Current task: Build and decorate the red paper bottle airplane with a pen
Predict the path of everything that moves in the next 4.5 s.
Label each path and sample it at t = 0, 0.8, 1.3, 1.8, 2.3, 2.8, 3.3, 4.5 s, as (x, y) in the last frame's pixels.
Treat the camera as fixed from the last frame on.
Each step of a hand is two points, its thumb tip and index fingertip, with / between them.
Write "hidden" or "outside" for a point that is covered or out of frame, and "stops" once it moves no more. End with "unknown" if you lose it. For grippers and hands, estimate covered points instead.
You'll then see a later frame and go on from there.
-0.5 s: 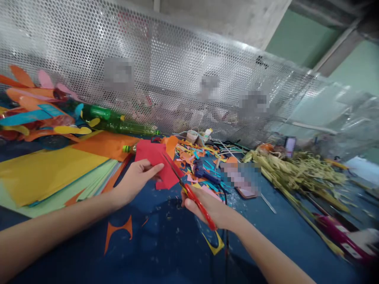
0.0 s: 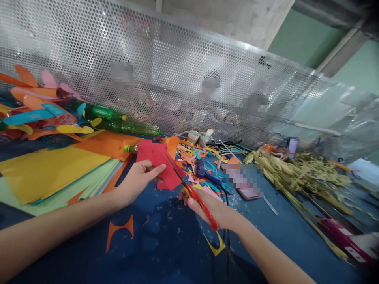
red paper strip: (166, 170) (168, 171) (168, 171) (168, 170) (167, 172) (166, 172) (170, 183) (171, 185)
left hand: (168, 166)/(155, 175) (168, 169)/(161, 177) (169, 169)/(161, 175) (165, 162)/(164, 164) (163, 161)/(164, 164) (162, 161)/(164, 163) (169, 168)/(170, 172) (169, 170)/(170, 174)
right hand: (185, 200)/(185, 205) (181, 197)/(192, 205) (181, 199)/(194, 204) (183, 197)/(194, 203) (181, 200)/(193, 204) (180, 201)/(193, 204) (184, 205)/(187, 210) (180, 205)/(187, 207)

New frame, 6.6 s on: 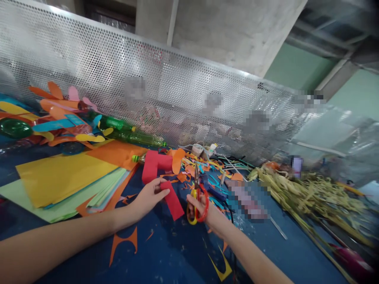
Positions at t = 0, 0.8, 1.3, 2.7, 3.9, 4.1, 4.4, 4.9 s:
red and yellow scissors: (197, 193) (191, 164) (193, 168) (193, 168) hidden hidden hidden hidden
red paper strip: (172, 200) (175, 197) (179, 199) (177, 214) stops
red paper bottle airplane: (158, 162) (158, 162) (158, 162) (159, 163) (163, 171) stops
blue hot glue gun: (212, 194) (212, 194) (212, 194) (210, 186) (216, 182) (219, 179) (217, 179) (213, 184)
left hand: (172, 190)/(170, 186) (172, 191)/(171, 187) (174, 193)/(171, 192) (145, 171)/(146, 158) (149, 176)/(152, 168) (149, 176)/(154, 162) (145, 179)/(153, 156) (144, 161)/(153, 151)
right hand: (187, 195)/(191, 206) (189, 164)/(191, 160) (185, 201)/(183, 201) (212, 192)/(213, 185) (211, 184)/(211, 181) (212, 182)/(213, 180) (211, 182)/(212, 180) (209, 185)/(210, 184)

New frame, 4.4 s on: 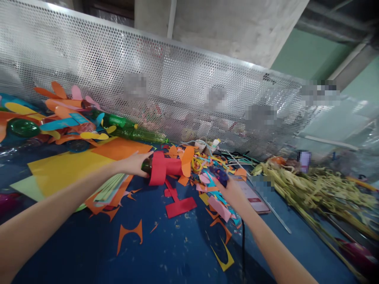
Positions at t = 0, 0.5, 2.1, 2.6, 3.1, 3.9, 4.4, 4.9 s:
red paper bottle airplane: (166, 166) (166, 166) (163, 164) (163, 164) (163, 164) (169, 171) (171, 177) (171, 179)
blue hot glue gun: (220, 174) (217, 179) (233, 172) (235, 172) (234, 173) (218, 179) (185, 191) (180, 187)
left hand: (148, 174)/(156, 152) (147, 157)/(155, 148) unknown
right hand: (214, 178)/(215, 176) (212, 180)/(213, 179) (221, 171)/(218, 178) (225, 170)/(220, 177) (223, 171)/(219, 178) (208, 181)/(204, 185) (180, 198)/(178, 203) (175, 192)/(172, 194)

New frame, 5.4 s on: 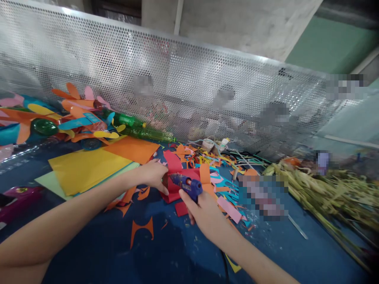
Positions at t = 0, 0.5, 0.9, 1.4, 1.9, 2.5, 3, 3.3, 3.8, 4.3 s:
red paper strip: (181, 209) (181, 209) (181, 209) (181, 209) (181, 209) (190, 205) (188, 180) (187, 181) stops
red paper bottle airplane: (179, 178) (180, 180) (182, 179) (173, 167) (172, 168) (179, 172) (184, 179) stops
blue hot glue gun: (187, 185) (204, 184) (217, 178) (226, 172) (226, 190) stops
left hand: (168, 194)/(162, 181) (170, 196)/(171, 182) (170, 194)/(170, 181) (163, 179)/(169, 169) (162, 180)/(170, 170) (167, 186)/(171, 173) (174, 194)/(173, 179) (172, 195)/(170, 182) stops
right hand: (182, 189)/(181, 192) (197, 188)/(203, 205) (206, 181)/(206, 195) (226, 176)/(226, 174) (205, 188)/(206, 188) (193, 211)/(190, 203) (205, 181)/(199, 176) (193, 172)/(192, 174) (188, 172)/(186, 173) (187, 173)/(187, 174)

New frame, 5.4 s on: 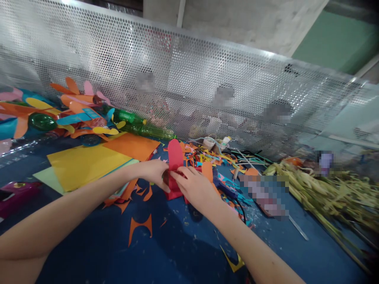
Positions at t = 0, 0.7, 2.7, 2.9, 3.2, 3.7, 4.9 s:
red paper strip: (176, 181) (182, 179) (172, 160) (172, 159) (171, 162) stops
red paper bottle airplane: (178, 177) (181, 177) (171, 162) (171, 161) (171, 163) stops
blue hot glue gun: (226, 189) hidden (193, 159) (190, 160) (190, 161) (190, 161) (186, 164)
left hand: (170, 192)/(164, 180) (171, 193)/(170, 179) (164, 166)/(156, 138) (164, 166)/(157, 137) (165, 168)/(171, 151) (167, 171)/(172, 152) (169, 170)/(173, 153)
right hand: (179, 182)/(170, 174) (195, 174)/(192, 171) (187, 163)/(188, 173) (185, 165)/(186, 175) (184, 166)/(185, 177) (184, 165)/(185, 177) (179, 167)/(182, 181)

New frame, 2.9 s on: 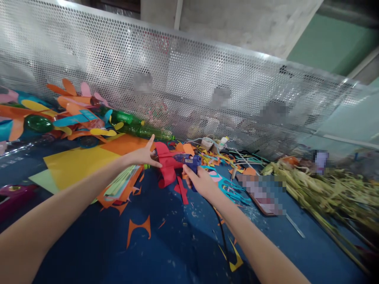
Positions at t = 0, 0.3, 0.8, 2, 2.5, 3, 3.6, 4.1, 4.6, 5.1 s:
blue hot glue gun: (188, 161) (188, 162) (188, 162) (184, 165) (180, 167) (187, 164) (183, 165) (184, 166) (193, 161) (198, 159)
left hand: (162, 167)/(155, 138) (163, 169)/(170, 151) (165, 171)/(170, 153) stops
right hand: (183, 165)/(184, 175) (182, 166)/(183, 177) (182, 166)/(183, 177) (177, 168)/(180, 181) (173, 171)/(178, 185) (181, 168)/(185, 181) (177, 169)/(182, 183) (178, 170)/(181, 182) (187, 165)/(191, 177) (192, 163)/(197, 174)

